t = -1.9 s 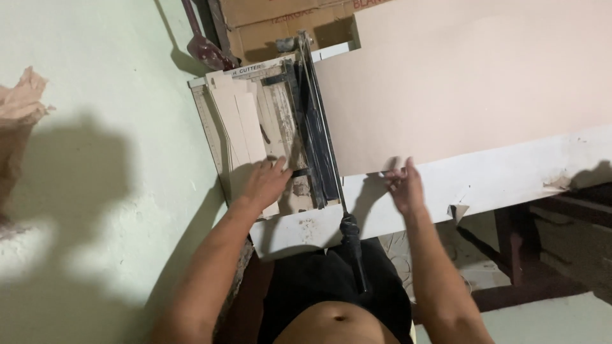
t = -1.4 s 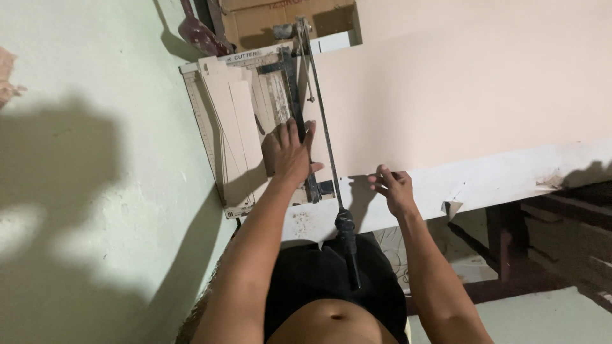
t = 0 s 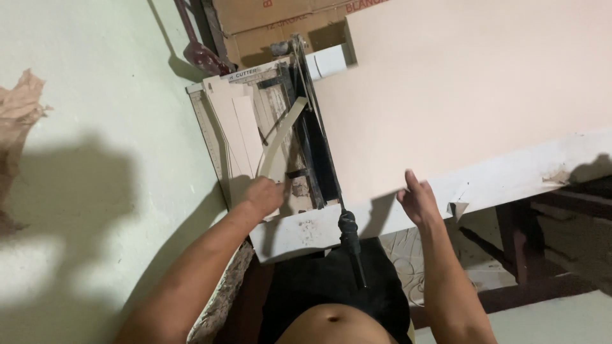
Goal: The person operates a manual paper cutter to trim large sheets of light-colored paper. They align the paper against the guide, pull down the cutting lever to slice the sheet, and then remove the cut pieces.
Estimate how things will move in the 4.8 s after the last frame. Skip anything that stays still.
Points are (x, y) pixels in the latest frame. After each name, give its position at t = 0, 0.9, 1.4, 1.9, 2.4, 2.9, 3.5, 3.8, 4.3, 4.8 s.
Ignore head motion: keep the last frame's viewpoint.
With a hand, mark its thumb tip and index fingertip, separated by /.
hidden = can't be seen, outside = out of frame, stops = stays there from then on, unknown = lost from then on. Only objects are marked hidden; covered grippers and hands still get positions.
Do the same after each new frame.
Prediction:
large beige paper sheet: (469, 107) (458, 101) (465, 94) (465, 94) (458, 111) (454, 101) (454, 101) (465, 102) (458, 106) (467, 103)
paper cutter lever with black handle: (332, 167) (332, 167) (325, 145) (333, 166) (333, 166) (334, 158) stops
beige paper strip: (279, 139) (251, 146) (251, 146) (251, 146) hidden hidden hidden hidden hidden hidden
beige paper strip: hidden hidden hidden (305, 137) (263, 136) (263, 136) (263, 136) hidden hidden hidden
beige paper strip: hidden hidden hidden hidden hidden hidden (316, 125) (260, 141) (263, 135) (263, 135)
left hand: (267, 199)/(266, 202) (318, 169)/(306, 127) (317, 169)/(308, 126) (322, 191)/(320, 194) (311, 176)/(311, 151) (321, 175)/(310, 130) (327, 161)/(334, 163) (281, 206)/(280, 211) (323, 169)/(310, 132) (322, 172)/(309, 129)
right hand: (409, 174)/(410, 180) (364, 176)/(368, 185) (338, 228)/(347, 200) (394, 162)/(395, 169) (380, 174)/(375, 183) (335, 229)/(352, 196) (366, 198)/(368, 194) (411, 159)/(412, 169) (381, 171)/(377, 178) (335, 243)/(350, 207)

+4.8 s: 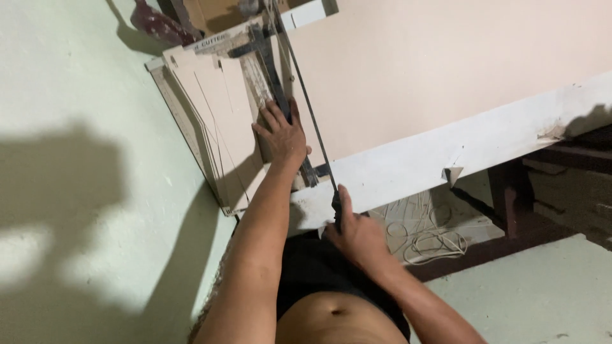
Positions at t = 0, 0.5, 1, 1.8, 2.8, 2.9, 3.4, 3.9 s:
paper cutter lever with black handle: (318, 134) (311, 118) (321, 137) stops
beige paper strip: hidden (297, 107) (299, 111) (241, 116) stops
left hand: (309, 150)/(290, 104) (312, 151)/(291, 103) (326, 174)/(323, 179) (315, 149)/(294, 105) (321, 152)/(324, 134) (322, 156)/(327, 150) (321, 161)/(322, 164) (320, 150)/(313, 153)
right hand: (329, 226)/(342, 186) (338, 213)/(342, 182) (371, 171)/(376, 164) (379, 138)/(374, 148) (366, 205)/(358, 184) (377, 172)/(360, 174) (388, 130)/(389, 139) (370, 170)/(358, 180)

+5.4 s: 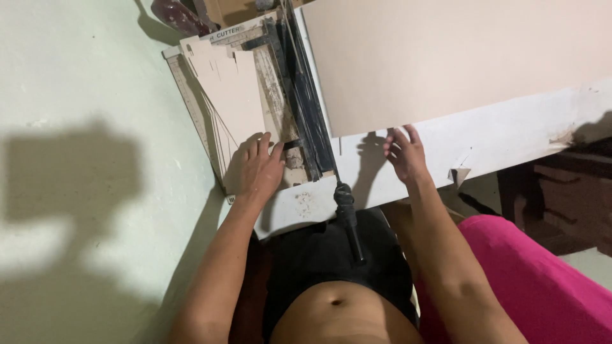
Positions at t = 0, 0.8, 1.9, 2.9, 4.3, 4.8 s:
large beige paper sheet: (464, 53) (451, 88) (450, 67) (437, 80) (449, 69) (452, 56)
beige paper strip: hidden hidden hidden hidden (284, 109) (251, 100)
left hand: (284, 163)/(280, 146) (302, 142)/(298, 122) (312, 146)/(301, 98) (303, 146)/(302, 124) (315, 179)/(313, 181) (294, 159)/(298, 151)
right hand: (395, 127)/(399, 125) (383, 158)/(382, 163) (336, 208)/(343, 174) (373, 149)/(371, 158) (391, 128)/(402, 136) (402, 114)/(402, 123)

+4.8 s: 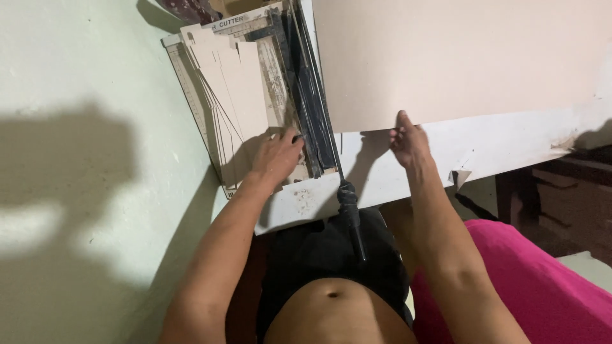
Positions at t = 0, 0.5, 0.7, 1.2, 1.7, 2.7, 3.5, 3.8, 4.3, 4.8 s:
large beige paper sheet: (459, 55) (440, 103) (432, 74) (441, 66) (441, 66) (441, 66) (425, 66) (428, 63) (428, 63) (439, 64)
paper cutter lever with black handle: (329, 126) (329, 126) (329, 126) (330, 125) (327, 119) (330, 128) (330, 128) (330, 128) (322, 115) (328, 130)
beige paper strip: hidden hidden hidden hidden hidden (309, 88) (251, 96) (251, 96) (251, 96) hidden
left hand: (295, 156)/(299, 148) (305, 135)/(304, 120) (316, 135)/(304, 100) (315, 143)/(302, 95) (319, 141)/(305, 101) (328, 149)/(327, 150) (321, 139)/(309, 90) (316, 141)/(302, 90) (313, 139)/(304, 92) (293, 185)/(290, 178)
right hand: (406, 113)/(405, 122) (389, 162)/(389, 174) (383, 144)/(380, 151) (331, 203)/(353, 166) (337, 216)/(352, 180) (370, 176)/(370, 158) (390, 138)/(384, 147) (358, 165)/(363, 155) (334, 212)/(346, 175) (413, 126)/(418, 140)

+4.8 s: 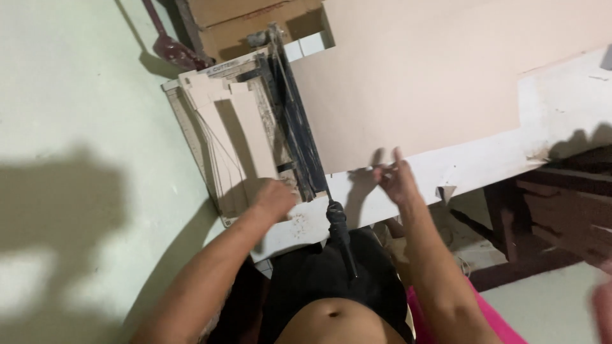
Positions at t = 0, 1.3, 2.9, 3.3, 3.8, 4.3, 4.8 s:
large beige paper sheet: (409, 94) (398, 95) (501, 110) (448, 101) (448, 102) (410, 129) (397, 100)
paper cutter lever with black handle: (317, 158) (311, 136) (317, 156) stops
left hand: (287, 210)/(284, 204) (306, 170)/(293, 126) (246, 161)/(215, 139) (255, 172)/(219, 148) (263, 176)/(221, 152) (258, 174)/(217, 159) (294, 168)/(288, 138)
right hand: (393, 149)/(401, 161) (333, 227)/(338, 197) (602, 111)/(590, 110) (447, 123)/(445, 105) (425, 151)/(412, 164) (392, 182)/(396, 187) (380, 154)/(379, 158)

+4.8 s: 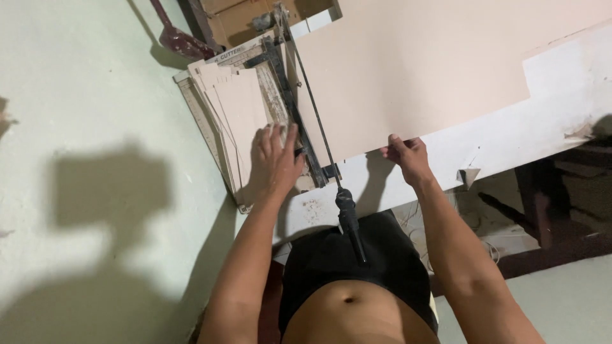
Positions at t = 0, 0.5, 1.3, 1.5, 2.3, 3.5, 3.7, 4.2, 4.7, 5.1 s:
large beige paper sheet: (411, 76) (406, 70) (411, 72) (411, 72) (421, 75) (402, 65) (402, 65) (402, 65) (395, 82) (384, 67)
paper cutter lever with black handle: (323, 139) (323, 139) (318, 116) (319, 114) (326, 141) (320, 116) (322, 116) (328, 137) stops
beige paper strip: hidden hidden (304, 101) (304, 101) (258, 125) (256, 116) (256, 116) hidden hidden hidden
beige paper strip: hidden hidden hidden hidden hidden (305, 97) (305, 97) (283, 114) (254, 114) (254, 114)
left hand: (302, 153)/(295, 123) (314, 148)/(298, 108) (317, 151)/(301, 105) (315, 151)/(300, 107) (275, 185)/(287, 171) (321, 151)/(305, 106) (323, 149)/(304, 105) (308, 180)/(307, 188) (311, 147)/(300, 115) (319, 150)/(301, 106)
right hand: (392, 136)/(392, 140) (377, 144)/(377, 156) (347, 209)/(352, 181) (346, 205)/(351, 178) (425, 126)/(424, 137) (349, 210)/(352, 179) (345, 216)/(354, 181) (398, 135)/(416, 141) (388, 143)/(386, 149) (368, 144)/(373, 162)

